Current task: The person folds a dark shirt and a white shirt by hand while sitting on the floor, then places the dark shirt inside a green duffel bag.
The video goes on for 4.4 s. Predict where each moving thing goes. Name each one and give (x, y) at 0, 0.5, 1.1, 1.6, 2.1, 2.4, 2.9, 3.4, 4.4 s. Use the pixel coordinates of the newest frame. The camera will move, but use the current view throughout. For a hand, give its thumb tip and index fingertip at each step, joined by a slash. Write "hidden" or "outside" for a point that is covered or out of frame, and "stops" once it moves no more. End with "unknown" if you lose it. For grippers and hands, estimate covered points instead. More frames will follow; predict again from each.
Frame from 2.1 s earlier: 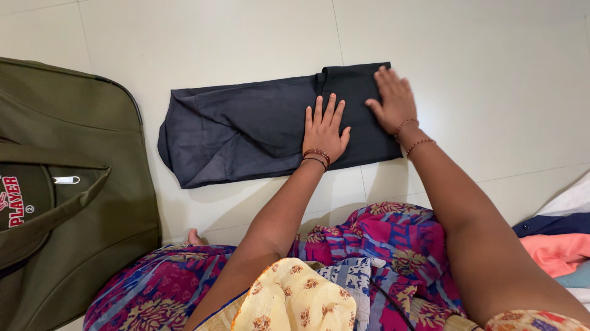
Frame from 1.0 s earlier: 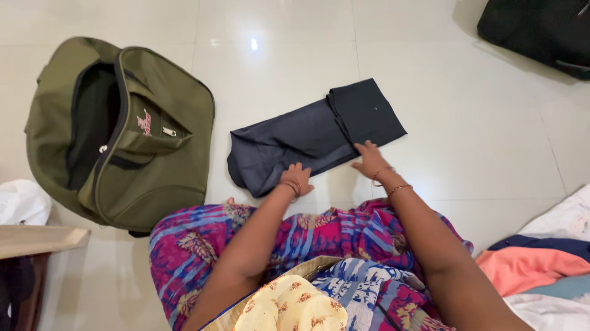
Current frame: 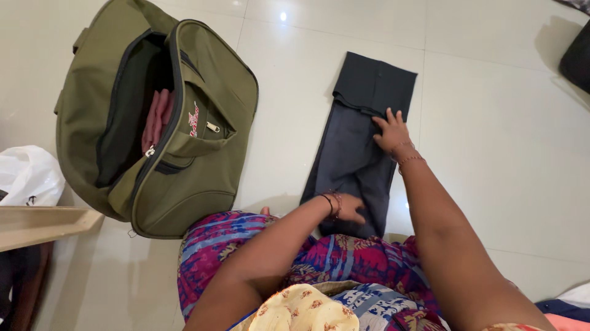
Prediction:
dark collared shirt: (360, 147) (364, 150) (366, 163) (374, 191) (379, 241) (364, 204) (360, 172) (357, 174) (353, 171)
left hand: (364, 224)/(362, 206) (327, 185)/(316, 167) (329, 202)/(320, 183) (339, 218)/(351, 201) (328, 277)/(356, 268) (328, 203)/(334, 207) (314, 212)/(336, 191) (332, 183)/(340, 180) (325, 165)/(323, 162)
right hand: (372, 139)/(373, 118) (387, 191)/(403, 175) (388, 216)/(394, 221) (430, 225)/(422, 213) (445, 258)/(440, 247) (418, 200)/(413, 192) (400, 174)/(394, 175) (395, 176)/(388, 175) (388, 181)/(396, 182)

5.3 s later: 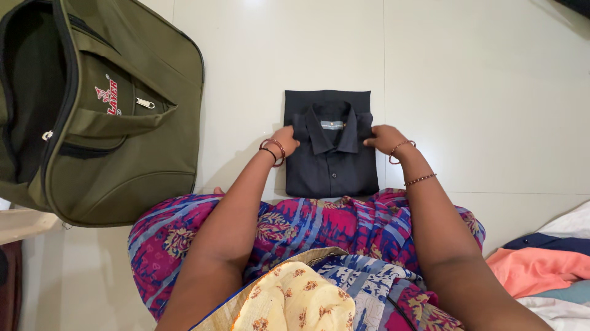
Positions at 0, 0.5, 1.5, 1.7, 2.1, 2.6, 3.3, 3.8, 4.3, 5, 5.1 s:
dark collared shirt: (330, 147) (330, 135) (328, 123) (329, 121) (328, 121) (327, 122) stops
left hand: (299, 144)/(294, 131) (296, 113)/(281, 95) (293, 132)/(278, 128) (292, 125)/(280, 122) (299, 139)/(288, 135) (289, 162)/(272, 159) (331, 119)/(322, 102) (332, 156)/(327, 125) (334, 160)/(330, 124) stops
right hand: (364, 146)/(373, 139) (366, 127)/(373, 114) (362, 137)/(377, 118) (362, 142)/(375, 135) (364, 140)/(374, 135) (359, 144)/(377, 127) (353, 126)/(358, 118) (326, 147)/(326, 123) (335, 119)/(347, 103) (351, 91)/(367, 71) (350, 99)/(367, 80)

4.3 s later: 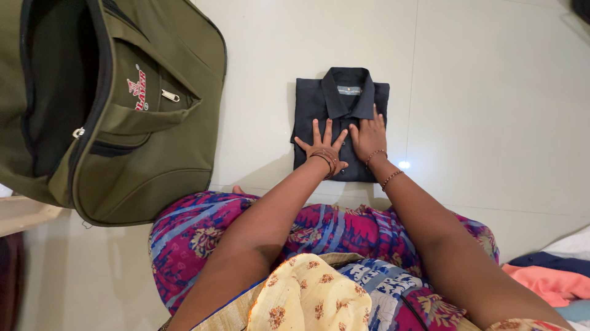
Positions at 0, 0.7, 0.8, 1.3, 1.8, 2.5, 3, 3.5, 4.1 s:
left hand: (347, 167)/(346, 131) (349, 166)/(346, 131) (349, 168)/(346, 132) (342, 144)/(328, 125) (328, 128)/(310, 101) (321, 121)/(305, 95) (338, 150)/(344, 121) (325, 150)/(344, 118) (325, 149)/(344, 118)
right hand: (350, 125)/(362, 111) (367, 99)/(385, 81) (366, 107)/(384, 89) (345, 139)/(353, 123) (341, 137)/(350, 121) (343, 134)/(351, 118) (351, 118)/(349, 107) (346, 120)/(354, 103) (350, 123)/(362, 102)

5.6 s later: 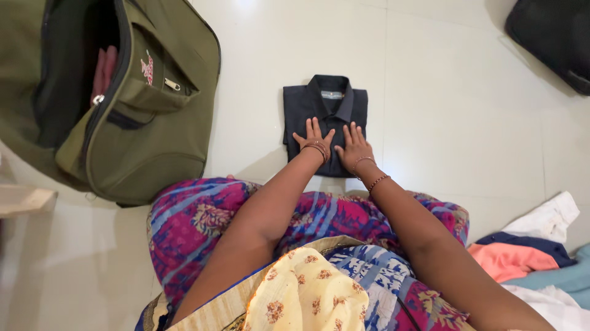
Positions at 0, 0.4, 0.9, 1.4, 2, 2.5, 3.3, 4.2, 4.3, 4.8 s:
dark collared shirt: (326, 127) (319, 127) (319, 127) (319, 127) (319, 127) (319, 127) (319, 127) (328, 142) (328, 142) (333, 145)
left hand: (325, 155)/(332, 130) (329, 156)/(318, 132) (304, 133)/(293, 110) (308, 116)/(298, 93) (297, 101)/(291, 76) (315, 122)/(299, 102) (293, 118)/(277, 96) (300, 145)/(282, 132) (304, 145)/(282, 130) (325, 170)/(320, 145)
right hand: (337, 146)/(347, 124) (327, 164)/(325, 135) (323, 177)/(318, 135) (323, 178)/(318, 134) (326, 175)/(322, 132) (328, 173)/(321, 129) (323, 168)/(320, 125) (351, 143)/(372, 134) (350, 144)/(367, 143) (326, 151)/(333, 150)

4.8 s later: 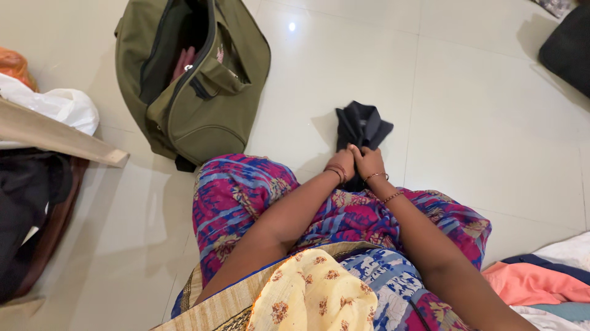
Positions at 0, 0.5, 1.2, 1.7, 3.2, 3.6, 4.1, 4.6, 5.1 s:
dark collared shirt: (360, 140) (361, 144) (305, 48) (209, 72) (211, 58) (206, 52) (180, 85) stops
green duffel bag: (192, 78) (192, 78) (215, 81) (220, 78) (230, 76) (228, 68) (220, 79) (198, 83) (184, 93)
left hand: (349, 164)/(347, 144) (345, 146)/(344, 139) (259, 94)/(251, 76) (274, 101)/(263, 80) (286, 126)/(276, 110) (288, 126)/(281, 118) (255, 104)/(245, 99) (211, 107)/(197, 101) (279, 148)/(285, 140)
right hand: (352, 146)/(358, 149) (358, 155)/(368, 153) (335, 53)/(352, 73) (223, 53)/(231, 48) (223, 108)/(198, 106) (234, 101)/(230, 83) (375, 115)/(377, 110) (518, 303)/(514, 300) (527, 323)/(520, 319)

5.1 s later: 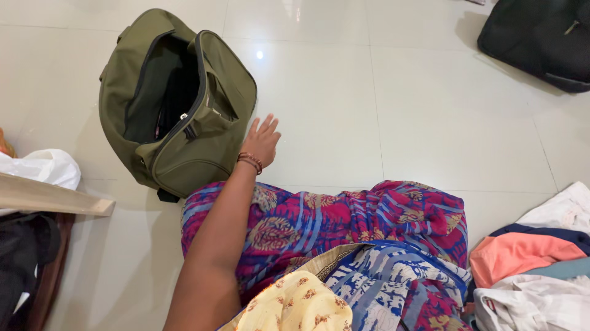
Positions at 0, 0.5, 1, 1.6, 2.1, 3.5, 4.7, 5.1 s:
green duffel bag: (175, 106) (187, 108) (186, 89) stops
white shirt: (535, 305) (552, 302) (551, 139) (451, 137) (393, 144) (358, 120) (339, 50) (318, 80)
left hand: (272, 142)/(275, 134) (254, 138)/(246, 129) (336, 170)/(333, 133) (305, 118)/(310, 121) (239, 123)/(245, 117) (308, 164)/(305, 163) (361, 166)/(364, 162) (348, 152)/(346, 150)
right hand: (527, 253)/(522, 253) (568, 230)/(557, 229) (405, 137)/(391, 136) (393, 165)/(408, 141) (391, 156)/(391, 150) (356, 156)/(376, 134) (378, 46)/(386, 19) (345, 145)/(350, 131)

